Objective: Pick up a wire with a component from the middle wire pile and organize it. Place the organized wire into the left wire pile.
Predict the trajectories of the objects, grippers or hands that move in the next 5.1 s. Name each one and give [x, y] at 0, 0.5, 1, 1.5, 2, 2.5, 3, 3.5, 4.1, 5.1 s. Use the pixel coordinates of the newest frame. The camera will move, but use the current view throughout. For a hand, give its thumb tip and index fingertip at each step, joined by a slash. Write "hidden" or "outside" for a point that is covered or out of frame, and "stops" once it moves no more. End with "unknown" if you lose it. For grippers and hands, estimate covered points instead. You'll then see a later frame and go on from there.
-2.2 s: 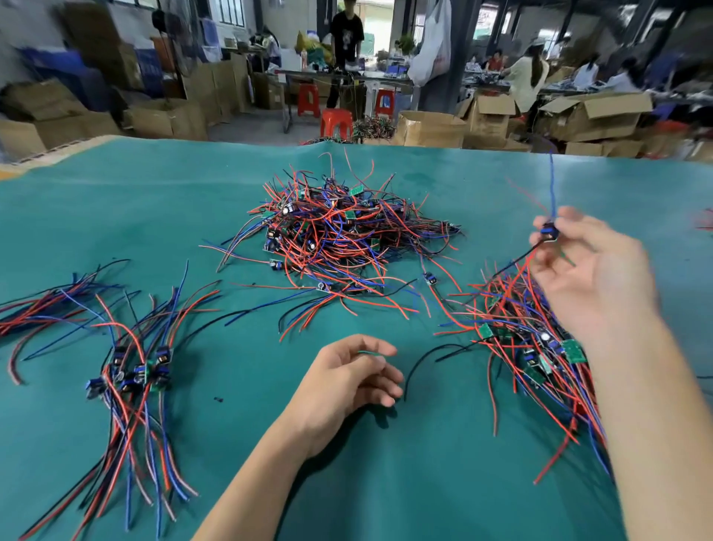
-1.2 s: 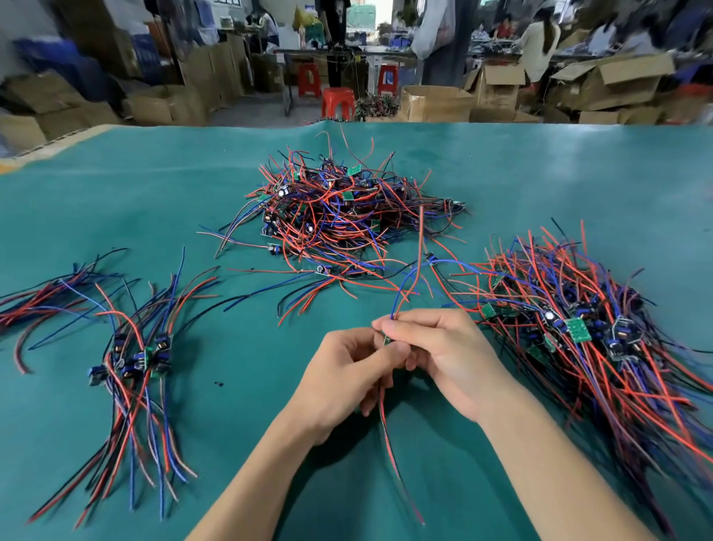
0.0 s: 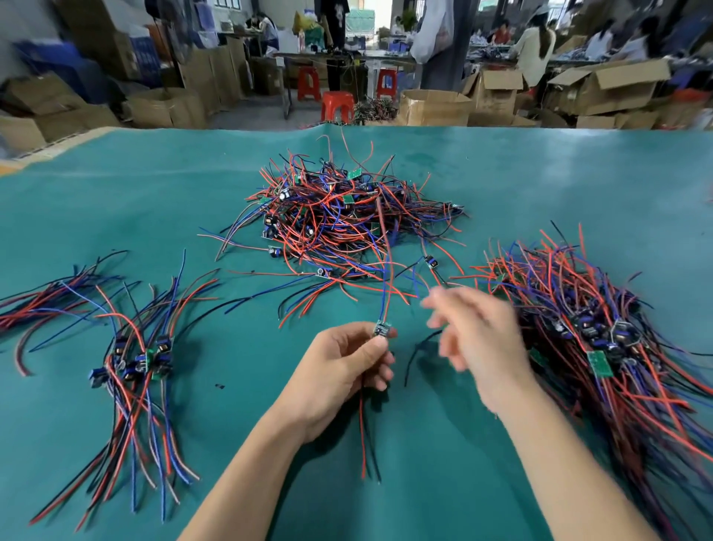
wire with small circuit component: [382, 329] [401, 314] [478, 265] [193, 287] [184, 350] stops
wire with small circuit component: [323, 272] [323, 272] [323, 272] [321, 273] [318, 274] [372, 190] [393, 322] [398, 341] [414, 354] [440, 292]
left hand: [386, 342]/[396, 343] [383, 341]/[400, 356] [400, 352]/[415, 370] [374, 369]/[392, 349] [385, 358]/[398, 368] [387, 354]/[402, 358] [395, 340]/[406, 342] [396, 350]/[400, 373] [406, 361]/[417, 385] [405, 355]/[413, 379]
right hand: [436, 296]/[424, 306] [397, 322]/[399, 327] [486, 255]/[479, 262] [181, 276]/[199, 299] [332, 275]/[322, 270] [375, 193]/[366, 185] [377, 315]/[392, 317] [392, 330]/[384, 332] [473, 270]/[468, 282] [434, 290]/[438, 282]

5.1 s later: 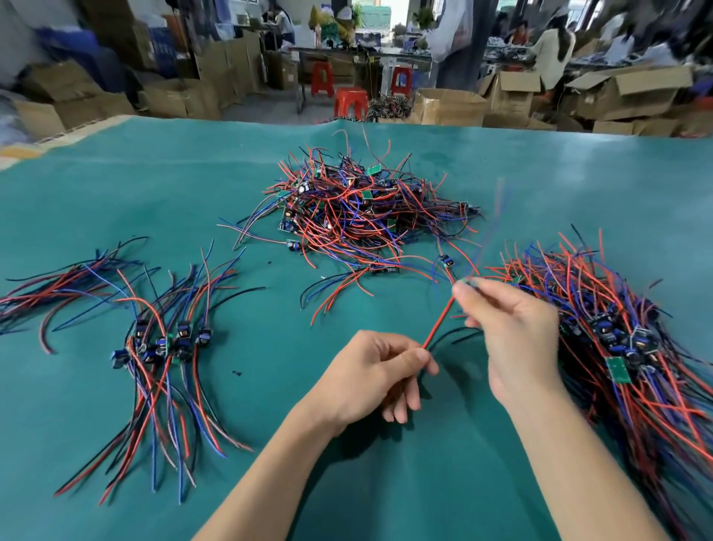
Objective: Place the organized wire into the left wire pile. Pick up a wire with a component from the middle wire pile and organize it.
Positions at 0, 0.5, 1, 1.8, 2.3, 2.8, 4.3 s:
wire with small circuit component: [459, 290] [411, 147] [199, 321] stops
wire with small circuit component: [381, 269] [381, 269] [392, 246] [414, 202] [409, 218] [428, 195] [428, 354]
left hand: [422, 352]/[429, 375] [414, 341]/[418, 342] [406, 352]/[410, 348] [406, 346]/[413, 338] [400, 336]/[397, 309] [393, 327]/[391, 304] [427, 368]/[440, 356]
right hand: [454, 289]/[459, 280] [406, 125]/[404, 136] [301, 268]/[296, 260] [412, 183]/[414, 189] [421, 220]/[418, 205] [429, 160]/[443, 144] [417, 300]/[420, 304]

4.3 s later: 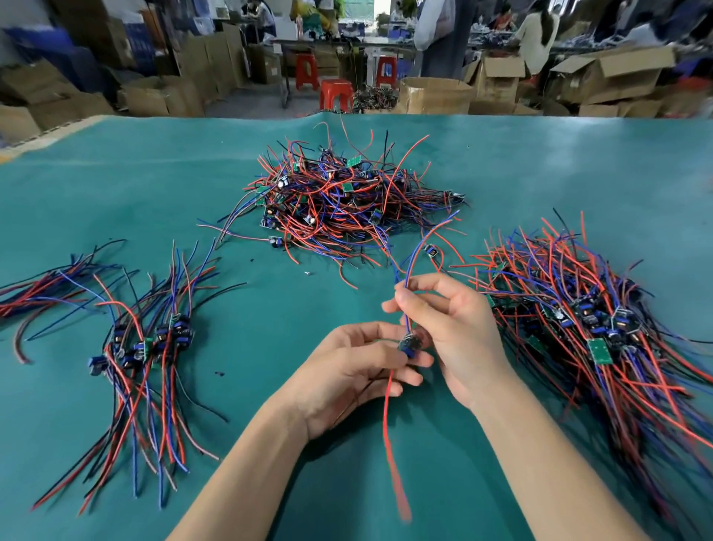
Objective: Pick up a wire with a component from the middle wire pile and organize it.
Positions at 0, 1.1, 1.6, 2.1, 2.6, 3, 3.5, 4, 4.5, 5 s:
wire with small circuit component: [409, 345] [406, 345] [398, 327] [395, 319] [468, 284] [344, 207] [218, 293] stops
wire with small circuit component: hidden hidden hidden hidden hidden hidden hidden [378, 233] [404, 207] [365, 308]
left hand: [408, 358]/[422, 347] [409, 345]/[402, 364] [399, 333]/[398, 342] [389, 325]/[394, 344] [414, 358]/[424, 372] [393, 375]/[416, 369] [390, 368]/[411, 359] [391, 365]/[409, 357] [383, 342]/[392, 323] [363, 304]/[377, 304]
right hand: [398, 291]/[400, 295] [454, 280]/[452, 290] [517, 275]/[485, 278] [389, 315]/[388, 317] [468, 269]/[469, 274] [338, 200]/[335, 215] [413, 220]/[409, 219] [374, 239]/[382, 242] [415, 224]/[416, 226] [371, 317]/[373, 325]

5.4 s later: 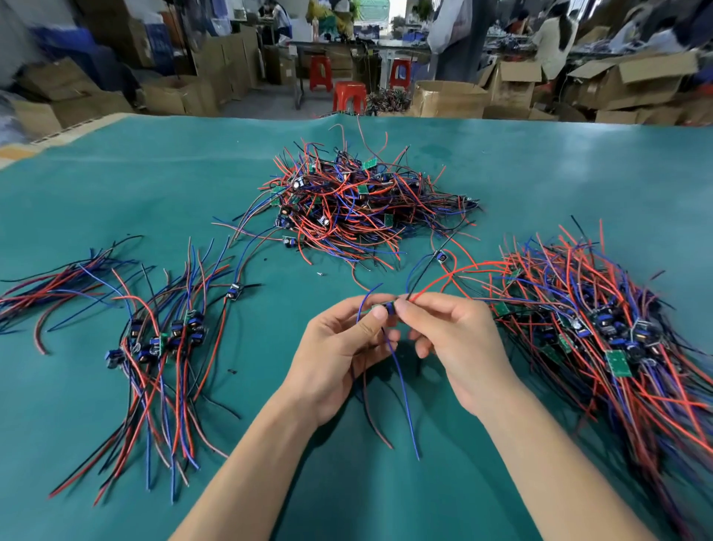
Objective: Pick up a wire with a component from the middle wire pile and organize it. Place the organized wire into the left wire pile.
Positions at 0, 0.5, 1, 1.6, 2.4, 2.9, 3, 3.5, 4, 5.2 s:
wire with small circuit component: [391, 307] [430, 293] [395, 318] [401, 323] [390, 309] [413, 308] [438, 292] [499, 207] [194, 320] [194, 320]
wire with small circuit component: [440, 257] [440, 257] [440, 257] [440, 257] [440, 257] [440, 257] [440, 257] [440, 257] [440, 257] [402, 293]
left hand: [386, 315]/[398, 305] [383, 312]/[364, 275] [399, 337]/[397, 334] [398, 315]/[402, 352] [387, 322]/[408, 326] [405, 327]/[415, 350] [415, 336]/[424, 361] [388, 350]/[401, 368] [368, 328]/[375, 327] [378, 296]/[404, 320]
right hand: [398, 306]/[392, 310] [438, 282]/[437, 291] [405, 300]/[404, 307] [412, 298]/[412, 303] [460, 277]/[451, 281] [405, 298]/[408, 299] [444, 280]/[440, 285] [495, 194]/[490, 206] [199, 253]/[227, 275] [396, 310]/[400, 289]

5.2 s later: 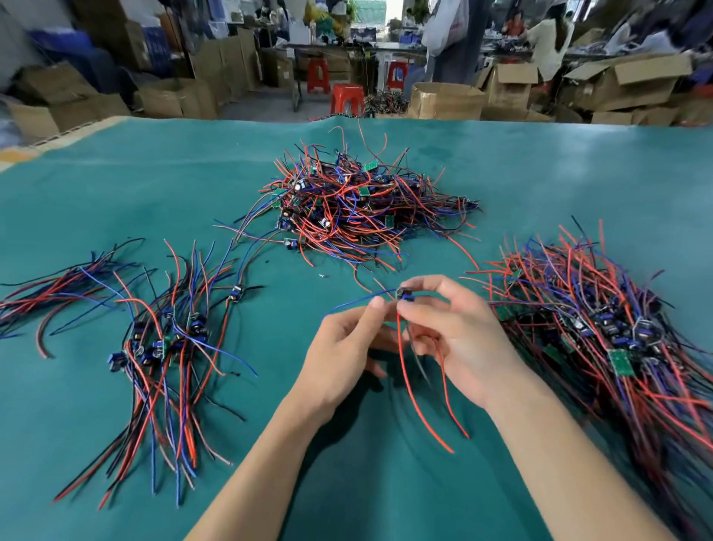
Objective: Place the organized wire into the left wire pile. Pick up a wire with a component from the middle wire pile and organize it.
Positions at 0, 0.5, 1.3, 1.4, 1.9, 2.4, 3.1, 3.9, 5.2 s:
wire with small circuit component: [404, 294] [386, 316] [395, 332] [389, 332] [396, 330] [390, 330] [401, 340] [388, 308] [487, 265]
left hand: [381, 297]/[406, 321] [383, 314]/[384, 309] [411, 343]/[409, 300] [410, 344]/[409, 294] [402, 339]/[400, 324] [394, 339]/[393, 342] [401, 349]/[401, 352] [391, 320]/[400, 316] [403, 339]/[412, 352]
right hand: [400, 311]/[403, 291] [381, 335]/[388, 307] [391, 322]/[380, 319] [387, 326]/[375, 324] [390, 315]/[390, 318] [402, 299]/[406, 314] [473, 275]/[465, 290] [381, 314]/[379, 309] [489, 258]/[494, 258]

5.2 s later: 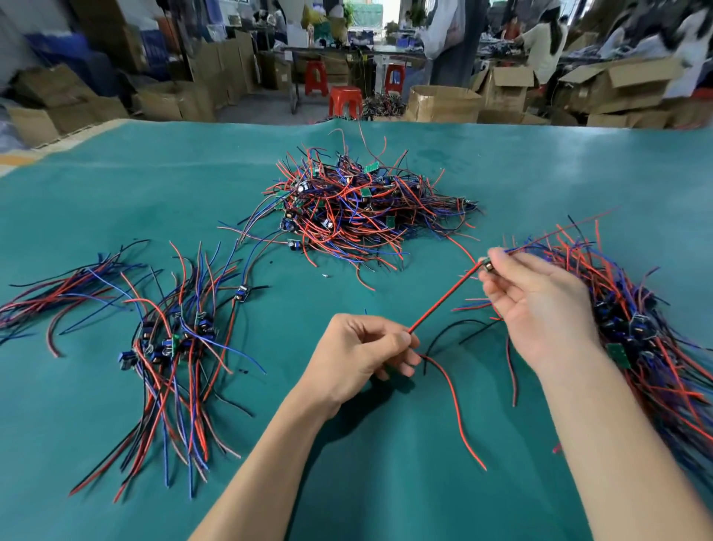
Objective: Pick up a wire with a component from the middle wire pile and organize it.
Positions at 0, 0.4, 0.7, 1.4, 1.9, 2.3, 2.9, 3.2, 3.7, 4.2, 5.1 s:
wire with small circuit component: [487, 264] [326, 202] [203, 323] stops
wire with small circuit component: hidden hidden hidden [365, 251] [355, 282] [376, 296] [404, 312] [395, 312] [399, 317] [408, 319] [418, 329]
left hand: [406, 337]/[415, 349] [406, 344]/[416, 352] [388, 353]/[397, 346] [395, 340]/[406, 349] [370, 307]/[371, 299] [378, 319]/[378, 302] [400, 332]/[395, 315] [388, 325]/[389, 305] [402, 335]/[398, 324] [413, 332]/[404, 333] [410, 341]/[415, 359]
right hand: [488, 257]/[494, 257] [321, 182]/[322, 198] [179, 245]/[233, 276] [376, 252]/[372, 253] [419, 311]/[404, 307] [405, 339]/[398, 337] [399, 313]/[401, 301] [424, 322]/[414, 302] [402, 305]/[398, 307] [416, 308]/[411, 308] [468, 286]/[462, 287]

